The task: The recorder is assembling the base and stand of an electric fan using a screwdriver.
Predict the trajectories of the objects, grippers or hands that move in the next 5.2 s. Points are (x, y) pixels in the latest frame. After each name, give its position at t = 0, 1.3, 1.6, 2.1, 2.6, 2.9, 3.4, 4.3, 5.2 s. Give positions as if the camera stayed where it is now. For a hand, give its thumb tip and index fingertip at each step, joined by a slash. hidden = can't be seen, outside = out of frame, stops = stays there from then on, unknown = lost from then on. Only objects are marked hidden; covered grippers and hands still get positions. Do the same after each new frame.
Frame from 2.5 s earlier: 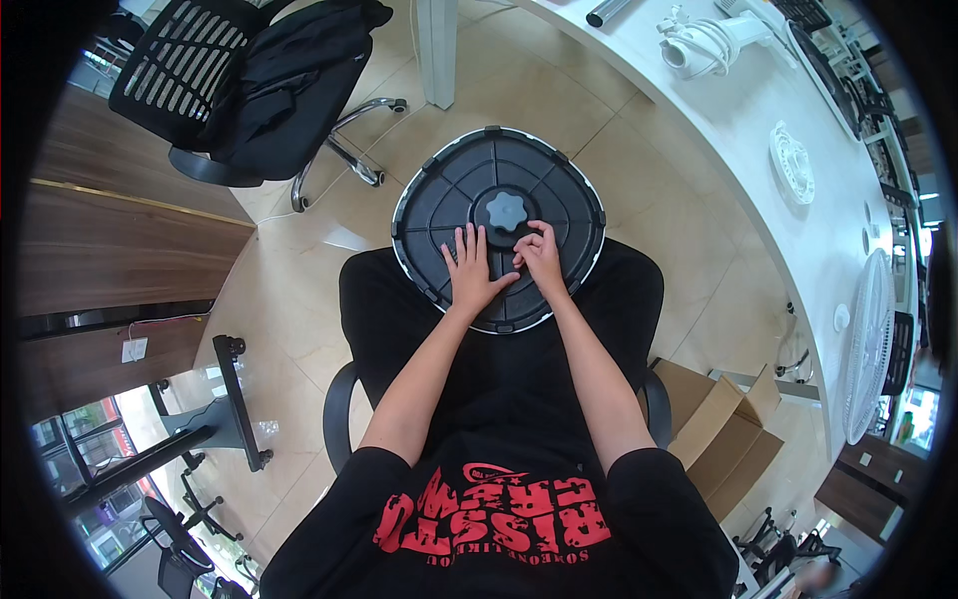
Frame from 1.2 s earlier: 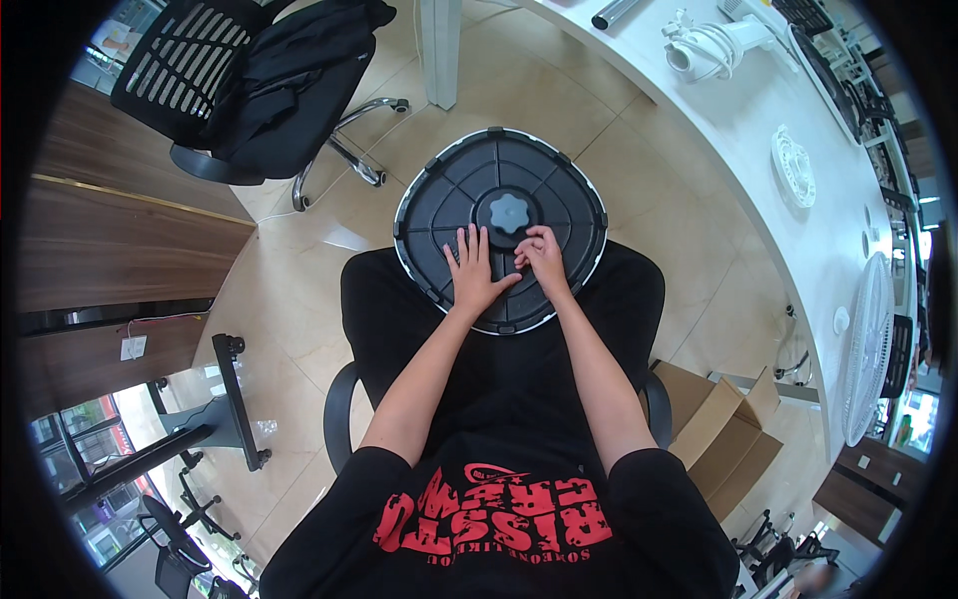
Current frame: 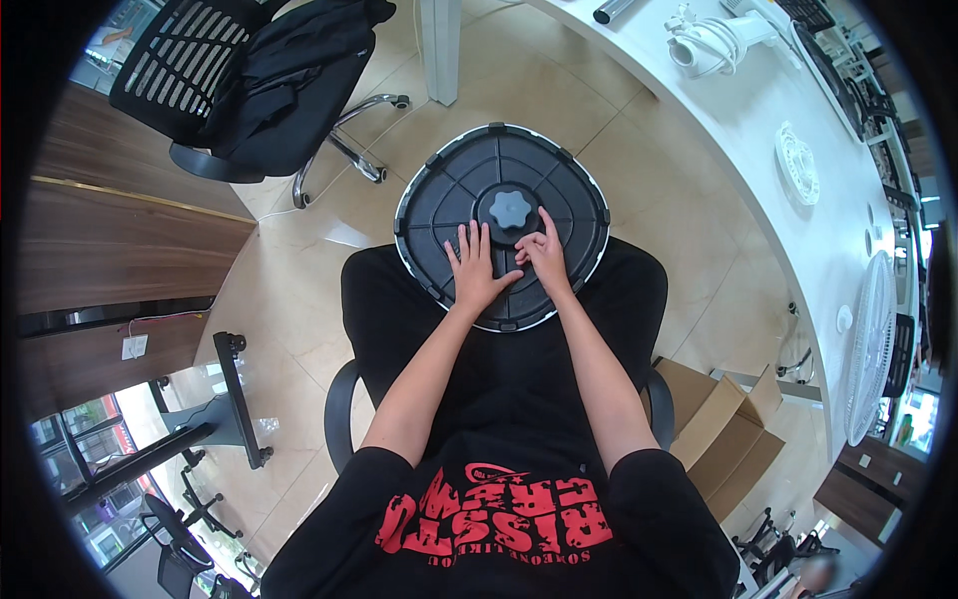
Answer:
right hand: (522, 239)/(537, 209) (522, 238)/(532, 215) (521, 240)/(520, 232) (523, 238)/(539, 211) (523, 238)/(530, 220) (523, 238)/(534, 213) (520, 239)/(522, 225) stops

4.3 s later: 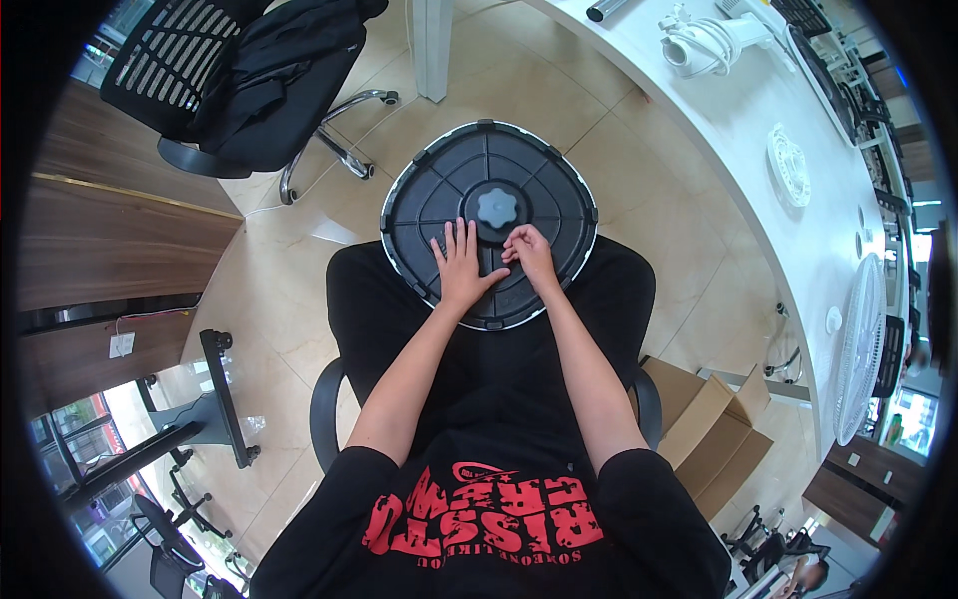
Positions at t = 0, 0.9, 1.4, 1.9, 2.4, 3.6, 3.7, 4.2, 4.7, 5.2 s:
right hand: (507, 237)/(508, 224) (509, 235)/(512, 226) (507, 239)/(501, 240) (505, 238)/(513, 218) (508, 240)/(504, 241) (511, 238)/(524, 209) (512, 238)/(519, 217) (508, 238)/(515, 217) (507, 236)/(516, 211) (505, 239)/(521, 206)

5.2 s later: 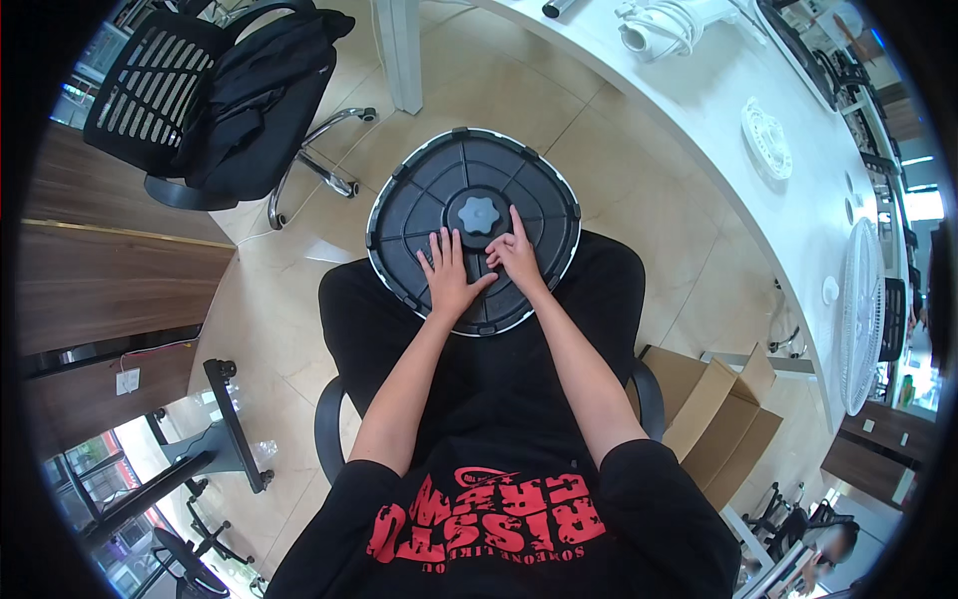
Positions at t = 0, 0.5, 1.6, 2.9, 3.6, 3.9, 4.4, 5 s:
right hand: (495, 242)/(508, 208) (498, 242)/(495, 241) (468, 227)/(462, 195) (484, 235)/(469, 207) (496, 232)/(464, 217) (497, 236)/(472, 214) (485, 235)/(474, 199) (497, 236)/(466, 223)

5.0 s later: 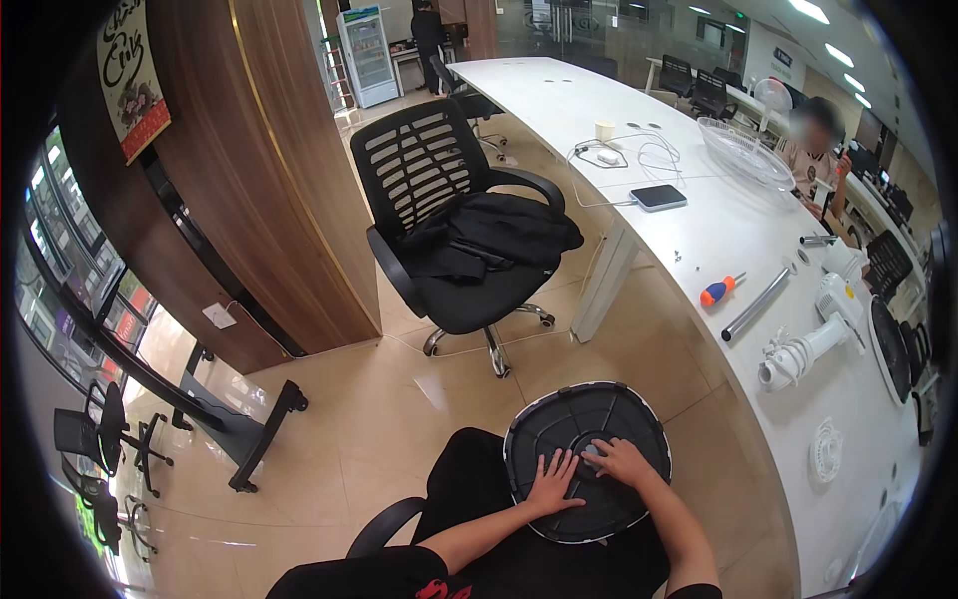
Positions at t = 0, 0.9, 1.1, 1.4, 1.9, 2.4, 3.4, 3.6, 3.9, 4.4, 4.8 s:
fan base with white stand tube: (589, 461) (587, 458) (588, 462) (586, 464) (585, 463) (586, 464) (583, 537) (557, 524) (599, 535) (601, 502) (659, 484)
gray star-shaped locking knob: (593, 454) (595, 446) (597, 451) (594, 453) (592, 451) (595, 457) (687, 474) (660, 463) hidden hidden hidden
right hand: (598, 475)/(582, 455) (587, 469)/(587, 444) (584, 468)/(589, 444) (579, 469)/(588, 445) (580, 468)/(592, 445) (661, 473)/(676, 482) (629, 463)/(607, 460) (637, 452)/(618, 447) (699, 464)/(662, 451) (652, 534)/(677, 521) (660, 552)/(678, 543)

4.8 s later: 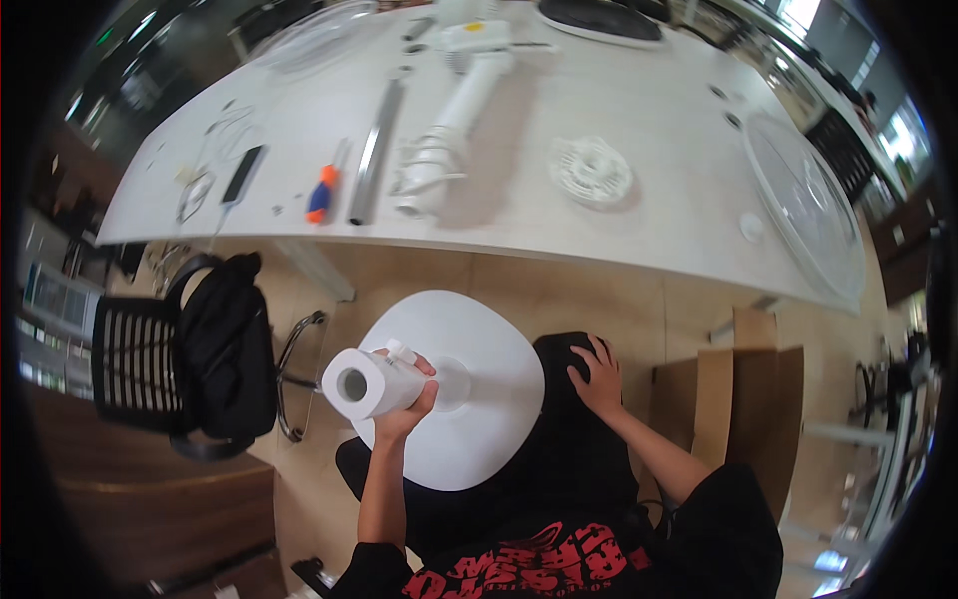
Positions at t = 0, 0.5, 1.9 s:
fan base with white stand tube: (446, 389) (569, 396) (597, 394)
left hand: (435, 384)/(407, 359) (553, 392)/(551, 361) (609, 414)/(623, 399)
right hand: (568, 373)/(574, 351) (630, 434)/(642, 422) (583, 545)/(610, 543)

